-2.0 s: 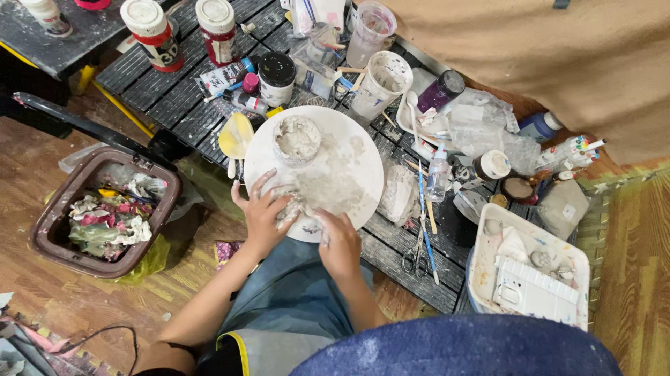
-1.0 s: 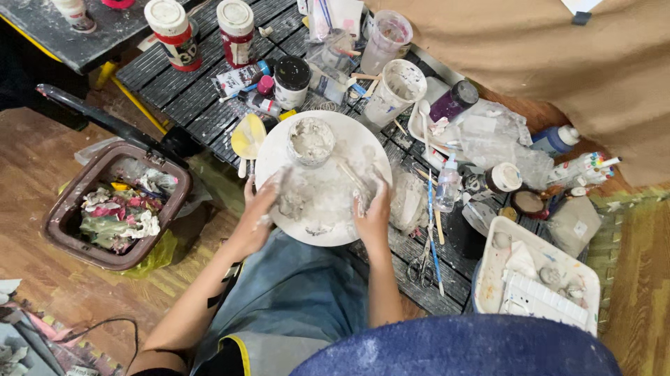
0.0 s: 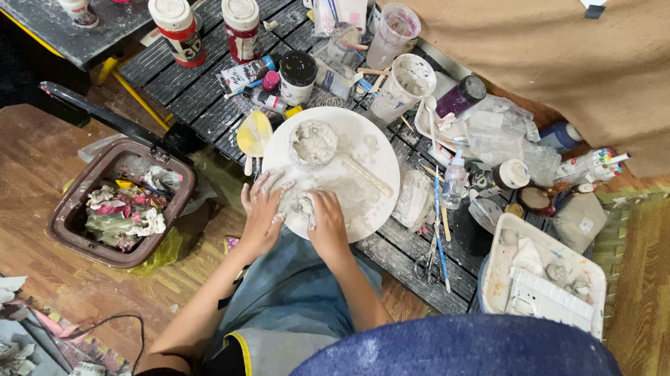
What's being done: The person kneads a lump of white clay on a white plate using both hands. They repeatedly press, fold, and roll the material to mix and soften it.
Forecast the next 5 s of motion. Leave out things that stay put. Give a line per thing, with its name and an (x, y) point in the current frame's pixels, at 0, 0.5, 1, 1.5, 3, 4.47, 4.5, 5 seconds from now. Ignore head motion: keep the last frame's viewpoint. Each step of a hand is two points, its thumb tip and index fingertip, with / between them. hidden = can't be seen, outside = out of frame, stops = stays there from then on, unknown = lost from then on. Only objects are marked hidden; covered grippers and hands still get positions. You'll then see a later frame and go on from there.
lump of white clay: (304, 206) (311, 213) (308, 205) (300, 210) (343, 209) stops
left hand: (283, 216)/(287, 187) (286, 216)/(288, 188) (286, 222)/(288, 187) (270, 207)/(273, 177) (269, 206)/(270, 173) (323, 216)/(330, 201) stops
right hand: (314, 216)/(308, 189) (307, 217)/(304, 196) (314, 219)/(325, 185) (300, 216)/(298, 201) (332, 231)/(365, 191) (348, 212)/(350, 196) stops

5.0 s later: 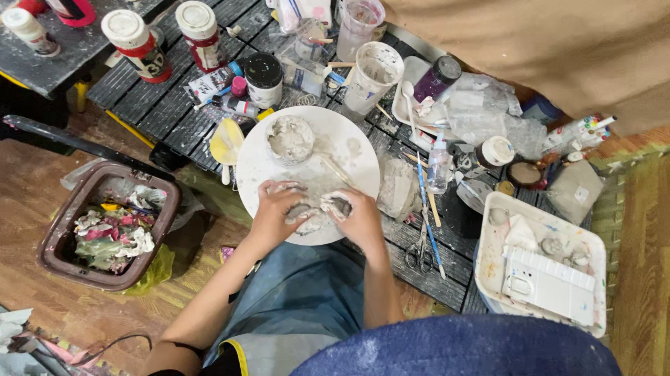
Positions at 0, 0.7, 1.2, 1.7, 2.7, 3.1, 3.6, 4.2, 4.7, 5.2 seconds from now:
lump of white clay: (325, 208) (333, 211) (326, 208) (319, 213) (346, 182) (345, 181) (333, 205) (326, 219) (308, 211) (304, 205)
small open jar of clay: (290, 140) (290, 140) (290, 140) (305, 134) (279, 165) (277, 164) (283, 142) (300, 132) (296, 133) (305, 134)
flat wooden stick: (338, 172) (338, 172) (338, 172) (338, 172) (338, 172) (338, 172) (338, 172) (338, 172) (328, 180) (359, 151)
left hand: (309, 218)/(307, 200) (315, 216)/(309, 189) (316, 218)/(316, 200) (304, 212)/(304, 201) (298, 226)/(293, 206) (295, 223)/(291, 204) (292, 219)/(292, 200) (300, 220)/(298, 206) (302, 232)/(299, 202) (298, 225)/(287, 193)
right hand: (328, 209)/(331, 195) (343, 227)/(345, 192) (341, 216)/(337, 197) (329, 230)/(333, 201) (341, 195)/(353, 166) (350, 184)/(350, 167) (340, 213)/(344, 197) (335, 230)/(344, 208) (345, 210)/(356, 188) (369, 176)/(373, 159)

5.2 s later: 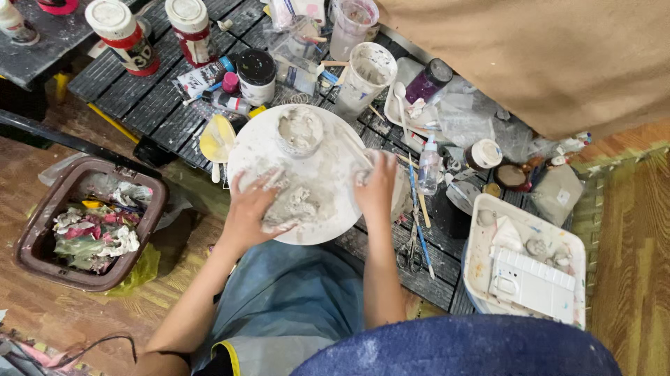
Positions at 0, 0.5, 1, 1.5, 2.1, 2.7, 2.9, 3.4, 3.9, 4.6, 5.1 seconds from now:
flat wooden stick: (356, 147) (324, 163) stops
left hand: (291, 222)/(281, 191) (247, 193)/(234, 168) (264, 200)/(261, 182) (284, 223)/(274, 194) (285, 207)/(279, 195) (276, 221)/(262, 192) (276, 214)/(267, 189) (280, 215)/(269, 195) (279, 216)/(266, 192) (282, 228)/(272, 199) (285, 233)/(274, 199)
right hand: (362, 174)/(365, 157) (295, 217)/(289, 185) (298, 203)/(294, 189) (304, 222)/(299, 194) (308, 207)/(303, 188) (310, 217)/(323, 186) (304, 224)/(312, 198) (303, 226)/(311, 206) (314, 215)/(319, 198) (296, 224)/(294, 189) (301, 222)/(302, 195)

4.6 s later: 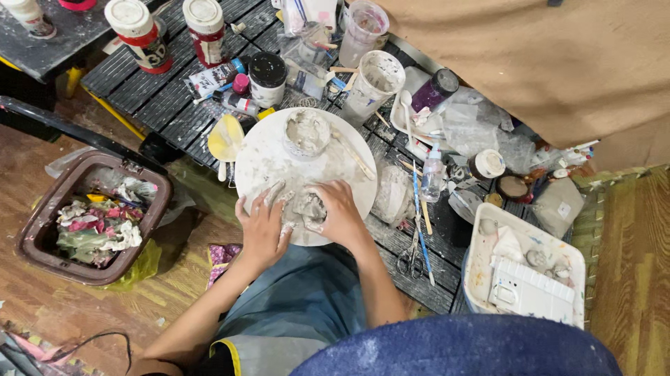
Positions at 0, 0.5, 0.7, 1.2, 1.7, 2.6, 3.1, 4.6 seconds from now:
lump of white clay: (309, 207) (311, 214) (313, 212) (301, 213) (330, 219) (325, 203) (321, 207) (311, 202)
left hand: (291, 229)/(283, 199) (293, 234)/(286, 199) (295, 235)/(286, 199) (287, 224)/(270, 192) (287, 219)/(264, 186) (267, 209)/(250, 171) (270, 209)/(251, 173) (301, 225)/(286, 195)
right hand: (306, 226)/(306, 191) (311, 224)/(314, 197) (311, 227)/(321, 205) (291, 224)/(296, 191) (319, 225)/(329, 208) (316, 221)/(340, 180) (322, 213)/(326, 189) (326, 219)/(336, 189)

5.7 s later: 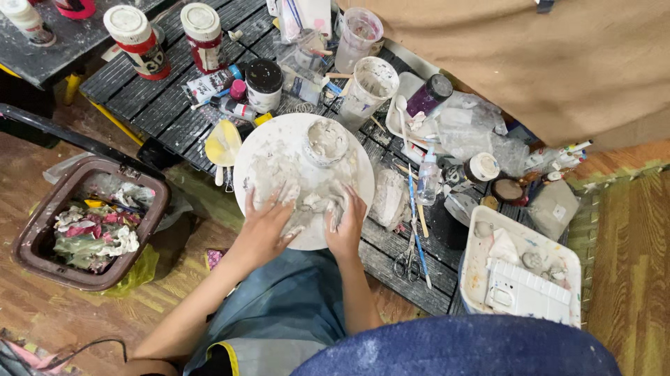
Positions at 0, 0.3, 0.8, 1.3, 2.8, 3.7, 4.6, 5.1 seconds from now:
lump of white clay: (318, 202) (305, 206) (315, 206) (311, 208) (311, 220) (310, 214) (279, 194) (284, 192)
small open jar of clay: (326, 143) (326, 143) (326, 143) (326, 143) (326, 143) (326, 143) (354, 165) (350, 163)
flat wooden stick: (354, 175) (354, 175) (354, 175) (354, 175) (354, 175) (368, 188) (356, 213) (355, 198)
left hand: (296, 234)/(295, 205) (283, 219)/(288, 201) (292, 223)/(288, 214) (300, 219)/(296, 201) (303, 239)/(303, 205) (315, 236)/(303, 204) (280, 207)/(276, 181) (283, 224)/(275, 197)
right hand: (329, 209)/(342, 186) (328, 217)/(332, 203) (323, 221)/(328, 191) (319, 224)/(328, 211) (324, 230)/(330, 204) (382, 213)/(390, 193) (374, 225)/(380, 215) (356, 213)/(365, 194)

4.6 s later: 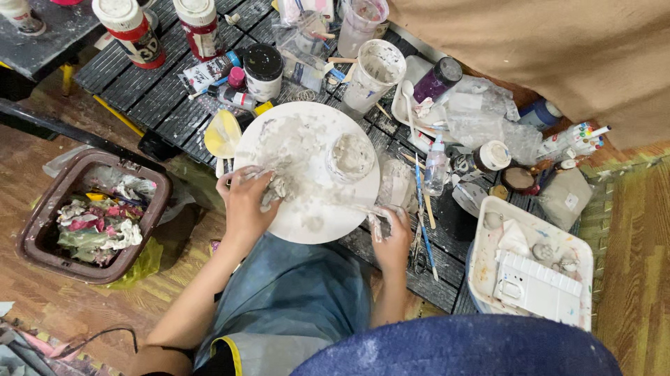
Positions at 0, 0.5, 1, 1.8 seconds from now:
lump of white clay: (275, 188) (281, 186) (292, 201) (297, 201)
small open jar of clay: (352, 158) (349, 155) (339, 142) (333, 142)
flat wooden stick: (354, 207) (353, 192) (356, 172) (356, 172)
left hand: (277, 201)/(272, 175) (281, 218)/(271, 191) (283, 223)/(280, 202) (291, 223)/(287, 195)
right hand: (373, 219)/(379, 209) (355, 206)/(364, 187) (304, 210)/(302, 190) (299, 215)/(322, 184)

